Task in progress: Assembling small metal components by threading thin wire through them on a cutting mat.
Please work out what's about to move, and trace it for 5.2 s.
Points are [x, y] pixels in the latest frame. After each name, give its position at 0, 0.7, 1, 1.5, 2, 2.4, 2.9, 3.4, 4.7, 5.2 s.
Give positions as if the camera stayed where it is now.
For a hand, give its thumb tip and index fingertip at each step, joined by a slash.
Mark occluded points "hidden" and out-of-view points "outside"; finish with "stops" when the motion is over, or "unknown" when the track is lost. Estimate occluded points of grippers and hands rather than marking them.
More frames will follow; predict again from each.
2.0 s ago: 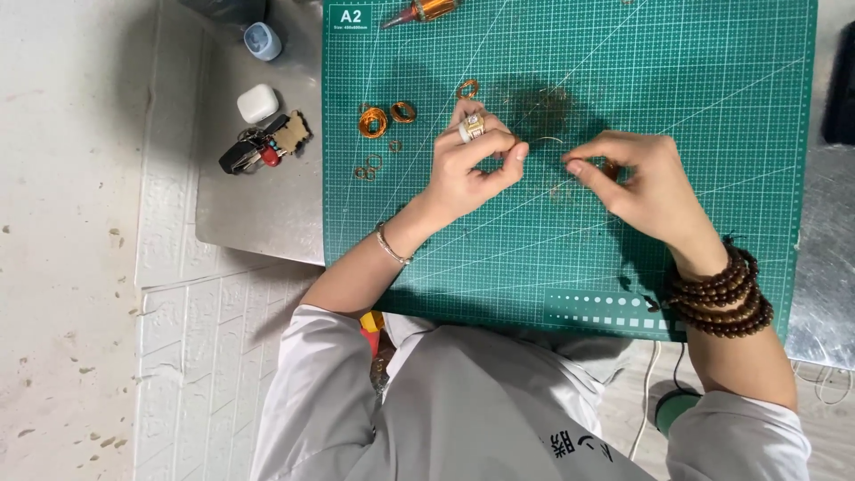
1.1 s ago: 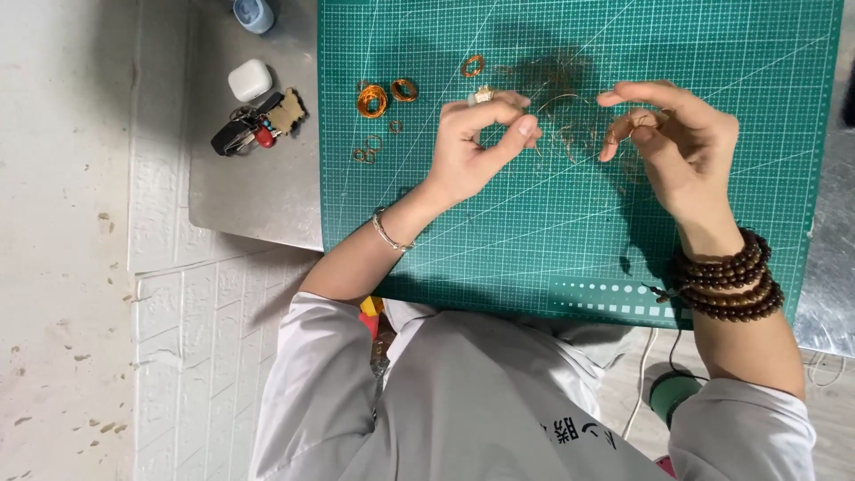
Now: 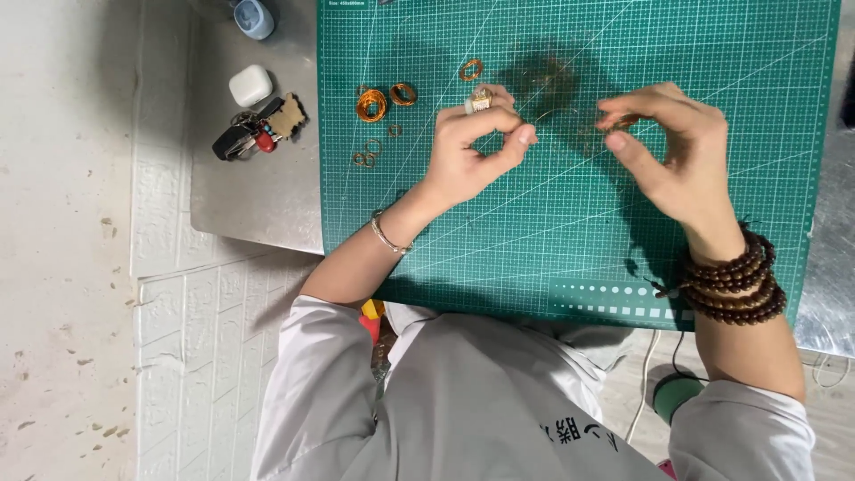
thin tangled copper wire: [561, 115] [566, 124] [566, 144] [570, 144] [569, 132] [566, 134] [568, 124] [566, 137] stops
left hand: [532, 132]/[530, 144] [543, 136]/[552, 144] [551, 143]/[563, 160] [545, 155]/[565, 176] [559, 148]/[582, 130] [558, 148]/[565, 137] [556, 144]/[570, 128] [561, 148]/[567, 142] [547, 141]/[545, 169] [558, 146]/[558, 149]
right hand: [603, 133]/[601, 107] [639, 116]/[631, 72] [578, 142]/[566, 132] [601, 127]/[587, 132] [581, 140]/[577, 142] [577, 147]/[580, 152] [583, 146]/[583, 151] [580, 148]/[580, 154] [585, 135]/[577, 122] [572, 142]/[568, 129]

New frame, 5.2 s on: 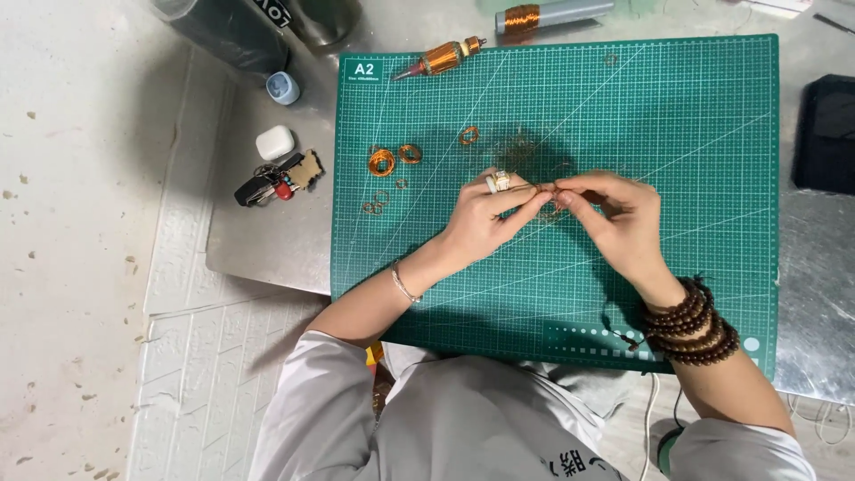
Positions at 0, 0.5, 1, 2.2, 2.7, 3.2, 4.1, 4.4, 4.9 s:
thin tangled copper wire: [550, 191] [552, 188] [553, 185] [571, 184] [554, 189] [572, 177] [566, 147] [557, 154] [558, 150]
left hand: [546, 197]/[546, 200] [548, 199]/[546, 197] [548, 199]/[550, 195] [542, 194]/[541, 190] [513, 167]/[521, 163] [532, 189]/[533, 184] [487, 143]/[493, 142] [489, 142]/[497, 142] [506, 160]/[509, 161]
right hand: [559, 194]/[554, 184] [558, 193]/[557, 183] [557, 194]/[559, 179] [617, 152]/[628, 153] [606, 183]/[603, 178] [601, 164]/[605, 149] [625, 152]/[726, 83] [624, 150]/[657, 94] [607, 158]/[613, 140]

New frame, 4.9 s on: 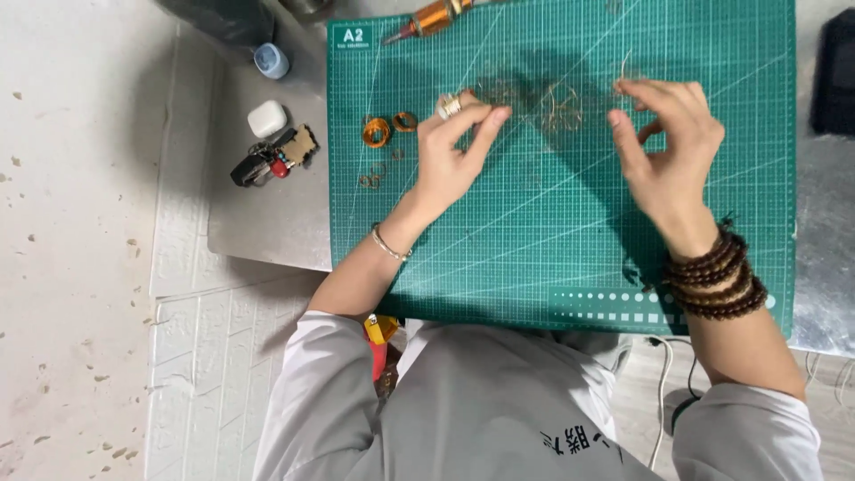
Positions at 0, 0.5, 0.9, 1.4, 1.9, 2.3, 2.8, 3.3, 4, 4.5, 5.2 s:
thin tangled copper wire: [558, 104] [546, 143] [565, 144] [566, 140] [552, 142] [548, 139] [558, 126] [553, 116] [557, 119] [563, 125] [543, 148]
left hand: [503, 118]/[507, 120] [541, 152]/[540, 157] [528, 136]/[526, 136] [524, 127]/[520, 132] [544, 146]/[548, 139] [534, 137]/[536, 147] [519, 124]/[521, 127] [526, 128]/[525, 126] [524, 139]/[518, 151] [494, 122]/[496, 150] [534, 146]/[539, 175]
right hand: [610, 109]/[617, 89] [562, 137]/[555, 118] [593, 114]/[588, 107] [594, 115]/[595, 101] [565, 136]/[567, 128] [562, 141]/[557, 141] [597, 121]/[592, 119] [581, 128]/[585, 111] [591, 120]/[592, 117] [601, 117]/[601, 116] [554, 159]/[541, 131]

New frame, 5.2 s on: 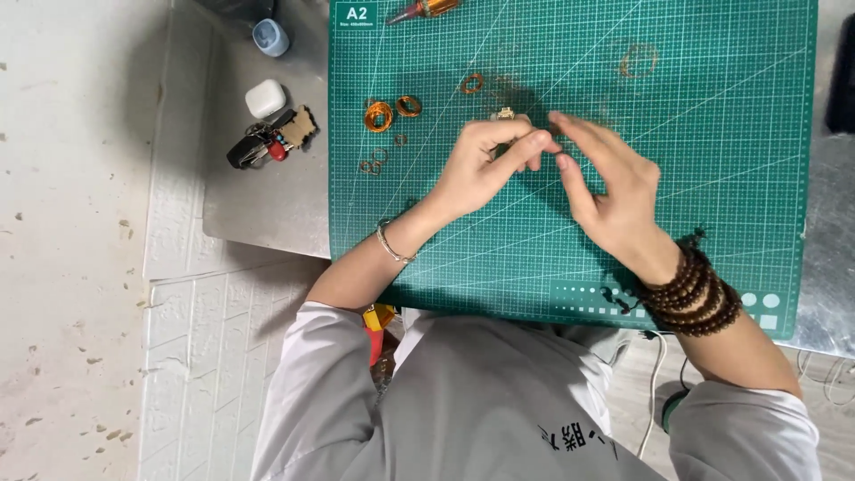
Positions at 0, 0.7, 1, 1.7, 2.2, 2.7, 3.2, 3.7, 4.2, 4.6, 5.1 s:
thin tangled copper wire: [554, 139] [534, 120] [554, 125] [557, 136] [562, 143] [565, 150] [572, 145] [582, 134] [565, 143] [560, 142] [564, 135]
left hand: [545, 136]/[549, 167] [531, 127]/[555, 103] [547, 142]/[568, 118] [547, 149]/[536, 158] [550, 146]/[547, 171] [532, 130]/[538, 158] [532, 123]/[519, 158] [524, 134]/[499, 166] [531, 128]/[540, 138] [548, 147]/[561, 136] [549, 147]/[559, 145]
right hand: [564, 150]/[553, 121] [549, 153]/[541, 149] [567, 139]/[563, 141] [565, 132]/[576, 137] [572, 142]/[580, 146] [578, 133]/[581, 121] [597, 123]/[602, 116] [636, 103]/[640, 102] [601, 124]/[601, 116] [589, 132]/[601, 111] [590, 127]/[594, 111]

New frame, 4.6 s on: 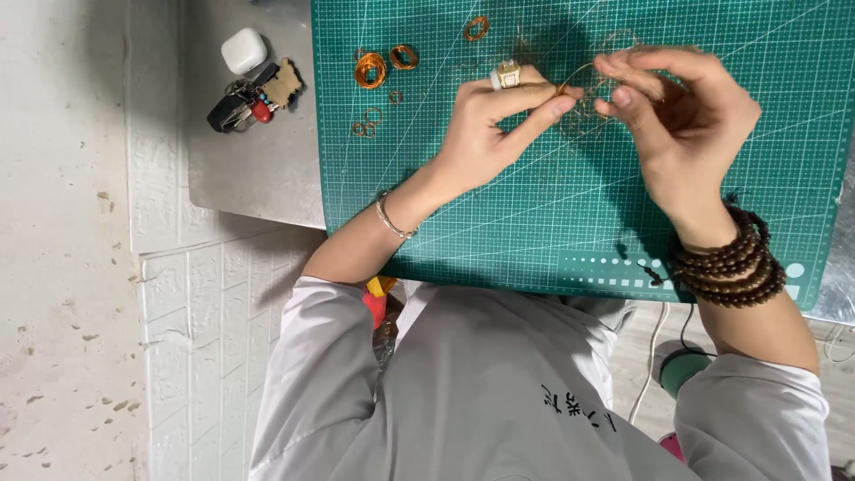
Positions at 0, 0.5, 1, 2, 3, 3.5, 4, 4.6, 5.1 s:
thin tangled copper wire: [580, 102] [585, 92] [577, 88] [585, 89] [578, 90] [563, 47] [565, 92] [576, 81] [590, 70]
left hand: [566, 108]/[581, 94] [567, 107]/[578, 104] [565, 104]/[571, 99] [566, 104]/[576, 102] [557, 98]/[561, 102] [525, 57]/[534, 63] [558, 99]/[570, 85] [520, 62]/[535, 68] [507, 50]/[526, 48]
right hand: [615, 88]/[631, 62] [618, 83]/[623, 62] [592, 115]/[599, 112] [596, 101]/[600, 103] [617, 88]/[620, 90] [674, 57]/[670, 61] [582, 102]/[593, 63] [617, 78]/[611, 89] [671, 64]/[637, 104]

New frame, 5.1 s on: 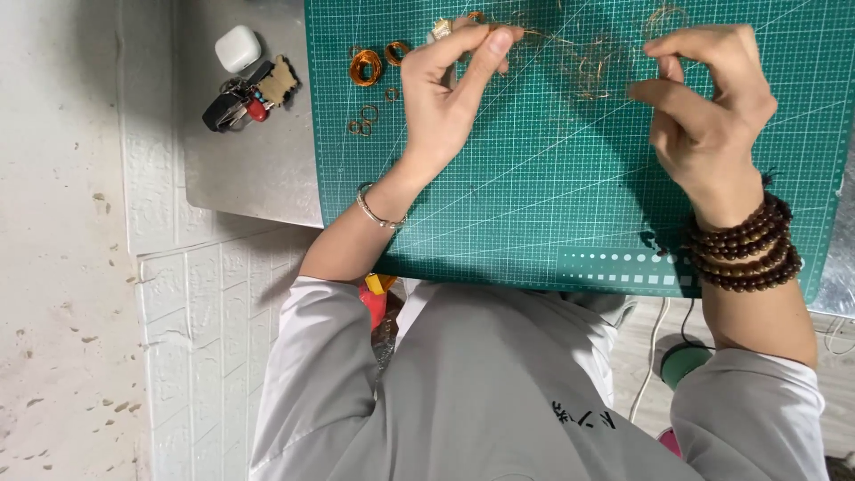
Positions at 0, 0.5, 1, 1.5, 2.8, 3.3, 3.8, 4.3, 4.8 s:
thin tangled copper wire: [585, 61] [569, 78] [547, 89] [555, 90] [574, 109] [586, 69] [588, 70] [568, 65] [566, 90]
left hand: [501, 42]/[520, 40] [517, 54]/[531, 66] [533, 66]/[549, 64] [549, 94]/[564, 109] [573, 146]/[569, 149] [567, 124]/[557, 128] [573, 132]/[568, 132] [557, 95]/[561, 99] [566, 108]/[568, 115]
right hand: [668, 55]/[633, 96] [656, 82]/[630, 97] [580, 119]/[583, 90] [567, 115]/[543, 106] [608, 65]/[600, 70] [696, 33]/[684, 39] [676, 42]/[668, 44] [621, 75]/[624, 66] [580, 108]/[568, 93]

